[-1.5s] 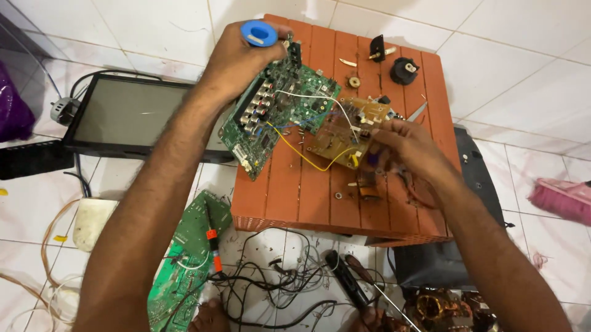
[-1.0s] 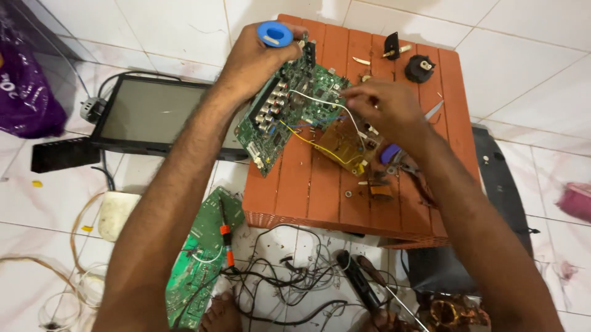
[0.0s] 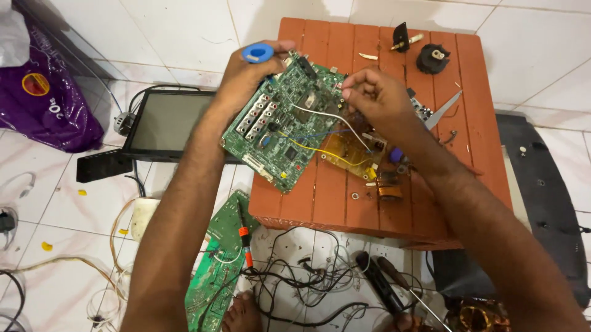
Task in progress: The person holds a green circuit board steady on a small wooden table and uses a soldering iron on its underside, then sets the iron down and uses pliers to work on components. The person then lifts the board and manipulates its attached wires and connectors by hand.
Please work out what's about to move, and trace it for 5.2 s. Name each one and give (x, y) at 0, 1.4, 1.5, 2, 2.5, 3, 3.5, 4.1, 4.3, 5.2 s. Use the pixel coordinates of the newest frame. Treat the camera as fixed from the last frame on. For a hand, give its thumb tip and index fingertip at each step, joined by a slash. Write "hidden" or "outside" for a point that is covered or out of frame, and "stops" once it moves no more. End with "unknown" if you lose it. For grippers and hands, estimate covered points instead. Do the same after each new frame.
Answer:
green circuit board with RCA jacks: (286, 122) (294, 148) stops
blue solder spool: (258, 53) (308, 81) (308, 82) (314, 75) (308, 70) (314, 74) (314, 72) (313, 71) (316, 72) (319, 75)
left hand: (281, 73)/(291, 49) (327, 91)/(309, 93) (326, 92)/(309, 93) (331, 88)/(317, 87) (325, 90)/(309, 86) (329, 85)/(314, 82) (329, 84)/(311, 82) (331, 82)/(315, 81) (333, 86)/(317, 83) (336, 89)/(320, 84)
right hand: (347, 97)/(344, 90) (333, 100)/(335, 98) (334, 101)/(337, 99) (333, 102)/(331, 100) (324, 106)/(327, 106) (335, 99)/(332, 97) (340, 99)/(336, 94) (338, 96)/(337, 99) (338, 97)/(333, 97) (337, 100)/(338, 96)

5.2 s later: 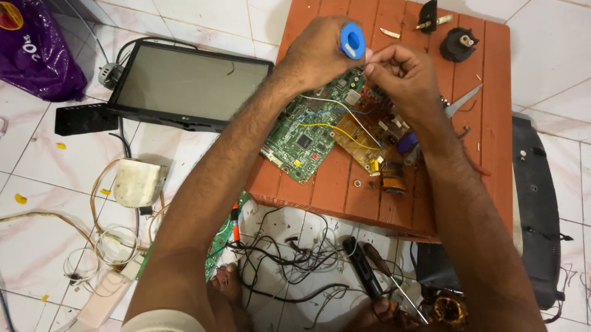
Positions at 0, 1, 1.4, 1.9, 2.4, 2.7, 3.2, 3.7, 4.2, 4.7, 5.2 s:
green circuit board with RCA jacks: (309, 121) (309, 121) (309, 121) (307, 104) (308, 105) (308, 107) (306, 99) (326, 34) (340, 30) (342, 32) (344, 32)
blue solder spool: (352, 41) (349, 39) (349, 40) (290, 40) (289, 46) (285, 46) (281, 20) outside outside stops
brown circuit board: (368, 137) (368, 137) (368, 137) (368, 137) (368, 137) (368, 137) (368, 137) (382, 127) stops
left hand: (367, 59)/(351, 51) (365, 57)/(349, 52) (363, 58)/(345, 57) (292, 56)/(282, 55) (295, 71)/(283, 69) (294, 70)/(281, 71) (295, 47)/(292, 45) outside outside outside outside
right hand: (368, 71)/(370, 66) (368, 70)/(364, 68) (367, 71)/(370, 70) (380, 60)/(383, 58) (379, 62)/(381, 60) (374, 64)/(375, 60) (377, 61)/(378, 59) (383, 58)/(383, 57) (382, 57)/(381, 56) (380, 60)/(381, 59) (380, 60)/(383, 60)

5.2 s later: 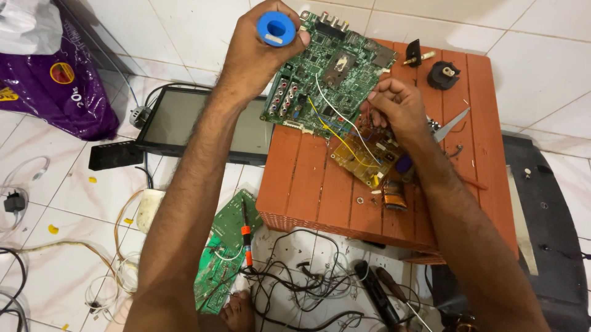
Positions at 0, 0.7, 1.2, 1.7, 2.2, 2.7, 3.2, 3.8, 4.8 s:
green circuit board with RCA jacks: (327, 77) (325, 78) (324, 78) (318, 69) (334, 68) (343, 73) (345, 74) (330, 79) (321, 106)
blue solder spool: (276, 30) (278, 28) (284, 30) (273, 20) (291, 37) (308, 45) (316, 48) (281, 38) (260, 86)
brown circuit board: (367, 155) (364, 155) (363, 155) (361, 151) (361, 152) (367, 154) (368, 154) (371, 161) (358, 141)
left hand: (309, 39)/(297, 36) (310, 43)/(298, 32) (314, 44)/(301, 33) (303, 24)/(290, 16) (318, 34)/(307, 26) (337, 46)/(327, 33) (344, 50)/(334, 36) (308, 35)/(294, 18) (276, 98)/(271, 90)
right hand: (371, 96)/(374, 96) (371, 96)/(372, 95) (372, 96)/(372, 95) (379, 89)/(380, 85) (360, 79)/(361, 79) (346, 75)/(351, 77) (349, 74)/(352, 77) (358, 77)/(357, 76) (363, 86)/(364, 80)

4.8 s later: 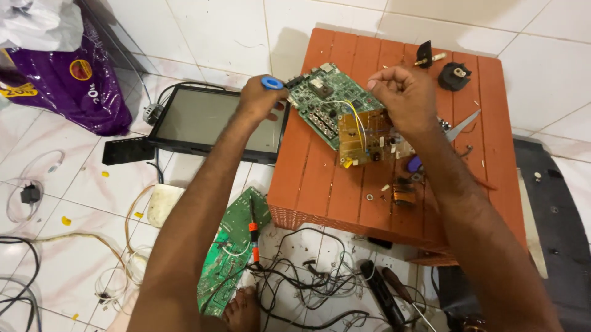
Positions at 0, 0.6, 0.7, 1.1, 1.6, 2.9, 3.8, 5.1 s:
green circuit board with RCA jacks: (330, 101) (328, 111) (328, 111) (328, 111) (328, 111) (328, 111) (328, 111) (364, 81)
blue solder spool: (272, 83) (351, 76) (354, 82) (358, 83) (355, 81) (350, 78) (312, 56) (326, 49)
brown circuit board: (364, 137) (359, 146) (359, 146) (359, 146) (359, 146) (359, 146) (359, 146) (360, 157)
left hand: (286, 95)/(281, 87) (363, 86)/(362, 74) (368, 90)/(368, 78) (370, 89)/(364, 90) (363, 89)/(359, 89) (360, 87)/(351, 86) (327, 67)/(318, 70) (344, 56)/(329, 52)
right hand: (371, 83)/(372, 77) (386, 85)/(369, 77) (384, 88)/(373, 72) (376, 86)/(372, 73) (374, 94)/(375, 93) (371, 88)/(368, 94) (375, 90)/(376, 89) (370, 98)/(375, 98)

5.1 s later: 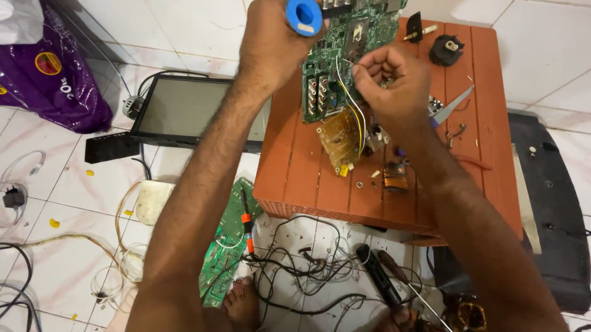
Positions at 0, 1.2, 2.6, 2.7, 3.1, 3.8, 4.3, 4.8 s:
green circuit board with RCA jacks: (345, 53) (348, 58) (311, 73) (308, 83) (302, 102) stops
blue solder spool: (304, 16) (321, 20) (247, 39) (249, 56) (254, 54) (329, 55) stops
left hand: (325, 24)/(307, 20) (339, 31)/(321, 15) (272, 50)/(267, 48) (269, 68)/(263, 69) (270, 63)/(261, 65) (339, 73)/(332, 66) (345, 73)/(337, 67) (344, 71)/(334, 66)
right hand: (356, 71)/(362, 71) (353, 66)/(362, 70) (360, 65)/(365, 65) (358, 68)/(363, 68) (353, 74)/(357, 73) (357, 76)/(356, 74) (351, 80)/(355, 75) (347, 80)/(354, 77)

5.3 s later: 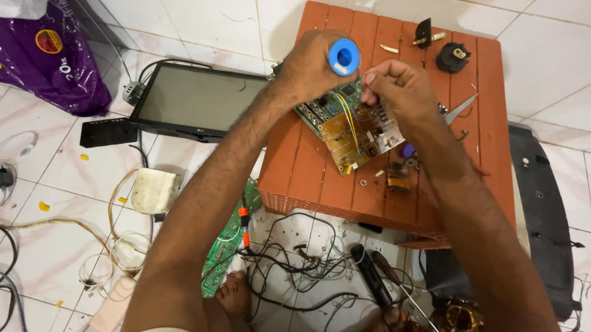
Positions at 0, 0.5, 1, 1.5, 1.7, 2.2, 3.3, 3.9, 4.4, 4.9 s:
green circuit board with RCA jacks: (323, 100) (320, 84) (345, 60) (401, 55) (409, 56) (410, 59) (405, 62) (418, 75) stops
blue solder spool: (344, 57) (255, 56) (285, 13) (334, 23) (339, 28) (346, 35) (348, 37) (353, 48) (348, 50) (348, 51)
brown circuit board: (351, 138) (351, 138) (360, 140) (368, 141) (368, 140) (365, 141) (366, 141) (373, 147) (371, 145) (366, 144)
left hand: (354, 72)/(347, 67) (270, 60)/(267, 69) (311, 30)/(305, 20) (358, 39)/(353, 21) (364, 43)/(352, 27) (369, 48)/(349, 48) (370, 51)/(350, 52) (376, 64)/(379, 52) (375, 56)/(368, 57) (371, 59)/(370, 59)
right hand: (368, 80)/(367, 79) (377, 76)/(379, 75) (384, 75)/(387, 76) (377, 82)/(382, 89) (376, 83)/(383, 91) (374, 83)/(381, 91) (375, 83)/(381, 91) (377, 60)/(384, 63) (383, 59)/(380, 63) (378, 66)/(380, 65)

